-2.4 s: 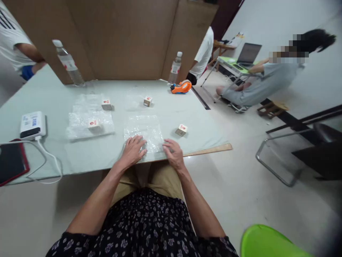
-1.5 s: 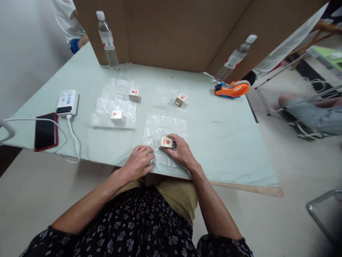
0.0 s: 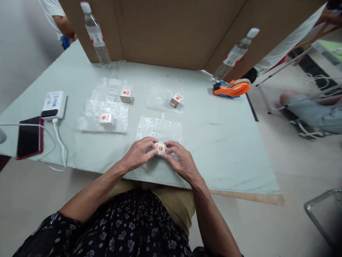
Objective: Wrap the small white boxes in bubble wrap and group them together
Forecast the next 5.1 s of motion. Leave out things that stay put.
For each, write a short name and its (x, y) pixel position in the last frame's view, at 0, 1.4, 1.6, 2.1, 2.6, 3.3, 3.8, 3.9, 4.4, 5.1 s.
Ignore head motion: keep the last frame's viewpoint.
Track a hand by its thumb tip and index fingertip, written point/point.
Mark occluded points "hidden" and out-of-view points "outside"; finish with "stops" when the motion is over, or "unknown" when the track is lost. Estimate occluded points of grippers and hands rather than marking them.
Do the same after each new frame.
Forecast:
clear bubble wrap sheet: (159, 137) (158, 140) (157, 140) (159, 139) (158, 139) (167, 138) (167, 143) (167, 142) (161, 141) (159, 140)
left hand: (155, 149)/(156, 152) (154, 151)/(155, 150) (154, 150)/(156, 148) (139, 149)/(142, 143) (141, 151)/(134, 154) (151, 157)/(155, 153) (158, 152)/(160, 153) (157, 153)/(159, 154) (159, 154)/(158, 155) (155, 155)/(162, 148)
right hand: (165, 154)/(165, 156) (174, 151)/(174, 148) (161, 163)/(154, 158) (153, 154)/(153, 154) (151, 153)/(153, 154) (159, 156)/(155, 155) (179, 163)/(187, 153) (175, 161)/(184, 151) (168, 153)/(172, 158) (161, 160)/(158, 158)

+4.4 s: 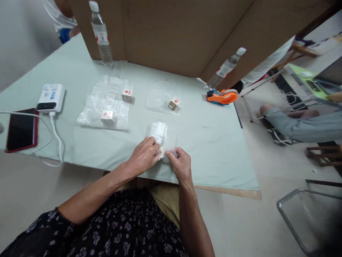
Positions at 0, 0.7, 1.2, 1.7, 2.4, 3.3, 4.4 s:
clear bubble wrap sheet: (160, 140) (159, 139) (160, 138) (161, 142) (161, 141) (159, 155) (158, 149)
left hand: (158, 151)/(157, 152) (155, 153)/(161, 146) (158, 152)/(160, 146) (158, 153)/(163, 149) (158, 152)/(163, 148) (152, 153)/(157, 148) (159, 146)/(158, 134)
right hand: (167, 151)/(170, 156) (161, 157)/(157, 155) (165, 154)/(161, 148) (163, 137)/(159, 137) (161, 130)/(165, 133) (159, 161)/(156, 152) (161, 138)/(161, 139)

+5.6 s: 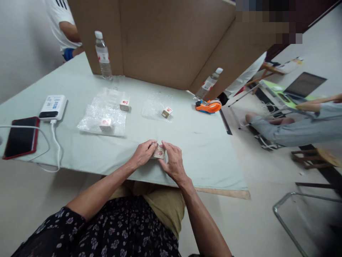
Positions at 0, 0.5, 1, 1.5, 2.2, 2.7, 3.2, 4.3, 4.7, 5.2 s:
small white box with red logo: (159, 152) (203, 127) stops
small white box with red logo: (167, 112) (167, 112) (167, 112) (169, 118) (159, 149) (157, 146) (155, 144) (155, 148) (156, 146) (157, 150)
clear bubble wrap sheet: (159, 151) (201, 127) stops
clear bubble wrap sheet: (157, 106) (157, 106) (157, 106) (158, 115) (154, 146) (154, 144) (154, 144) (154, 142) (156, 137) (156, 139)
left hand: (157, 144)/(159, 143) (155, 152)/(159, 145) (156, 134)/(161, 129) (155, 126)/(157, 127) (144, 169)/(147, 169) (146, 168)/(146, 169) (147, 168)/(148, 170) (146, 162)/(149, 163) (152, 148)/(152, 149) (154, 147)/(152, 149)
right hand: (161, 158)/(161, 141) (199, 128)/(204, 118) (188, 123)/(190, 113) (169, 120)/(169, 113) (160, 154)/(158, 143) (157, 150)/(157, 140) (166, 149)/(156, 140) (158, 152)/(154, 141) (164, 150)/(162, 139) (159, 148)/(161, 150)

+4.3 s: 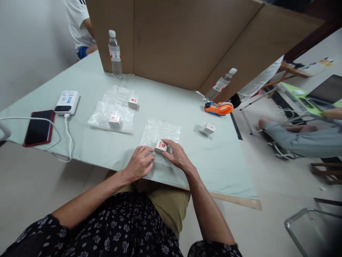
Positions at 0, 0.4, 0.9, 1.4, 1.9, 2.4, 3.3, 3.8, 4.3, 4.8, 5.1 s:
small white box with red logo: (161, 147) (162, 146) (165, 148) (163, 152) (164, 152) hidden hidden (166, 154) (166, 154) hidden hidden
clear bubble wrap sheet: (160, 141) (163, 137) (164, 138) (163, 140) (164, 141) (164, 141) (171, 142) (170, 145) (169, 144) (164, 140) (162, 141)
left hand: (151, 161)/(154, 162) (157, 148)/(158, 148) (160, 146)/(158, 148) (159, 151)/(156, 153) (159, 151)/(156, 152) (145, 144)/(146, 141) (157, 148)/(155, 146) (159, 152)/(162, 152) stops
right hand: (163, 152)/(160, 140) (169, 150)/(168, 139) (165, 148)/(166, 150) (164, 151)/(164, 153) (171, 151)/(170, 149) (161, 155)/(158, 151) (161, 156)/(159, 155) (181, 156)/(183, 150) (170, 154)/(175, 151) (167, 152)/(165, 155) (166, 157)/(160, 154)

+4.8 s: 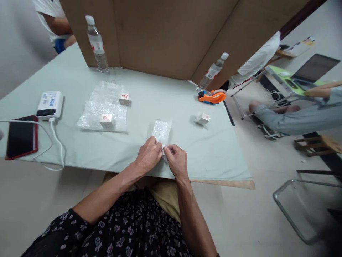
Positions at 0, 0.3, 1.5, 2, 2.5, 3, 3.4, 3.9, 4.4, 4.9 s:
small white box with red logo: hidden hidden hidden hidden (159, 154) (160, 149) stops
clear bubble wrap sheet: (161, 136) (160, 137) (160, 138) (160, 144) (159, 154) (159, 148) stops
left hand: (158, 149)/(160, 150) (158, 150)/(161, 148) (160, 150)/(164, 143) (158, 148)/(152, 137) (154, 153)/(159, 145) (161, 151)/(162, 139) (159, 148)/(160, 133) (159, 145)/(158, 132) (159, 142)/(159, 136) (159, 141)/(160, 139)
right hand: (165, 147)/(164, 150) (164, 152)/(159, 149) (160, 131)/(166, 134) (163, 140)/(163, 139) (162, 159)/(160, 153) (163, 140)/(161, 143) (163, 136)/(162, 138) (163, 131)/(164, 132) (162, 133)/(163, 138) (162, 142)/(160, 146)

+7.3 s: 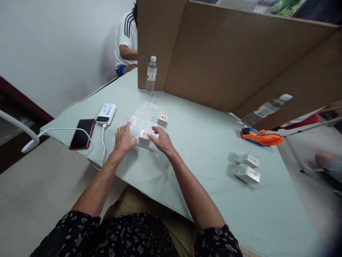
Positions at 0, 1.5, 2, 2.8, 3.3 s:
small white box with red logo: (144, 138) (202, 187) (239, 202) (245, 208) (227, 186)
clear bubble wrap sheet: (140, 132) (186, 173) (195, 172) (192, 174) (191, 174)
left hand: (132, 138)/(132, 122) (160, 195)/(163, 196) (175, 166)/(179, 162) (176, 178)/(181, 169) (177, 202)/(184, 198)
right hand: (148, 134)/(150, 128) (198, 192)/(201, 181) (230, 201)/(237, 195) (219, 204)/(217, 198) (222, 188)/(227, 179)

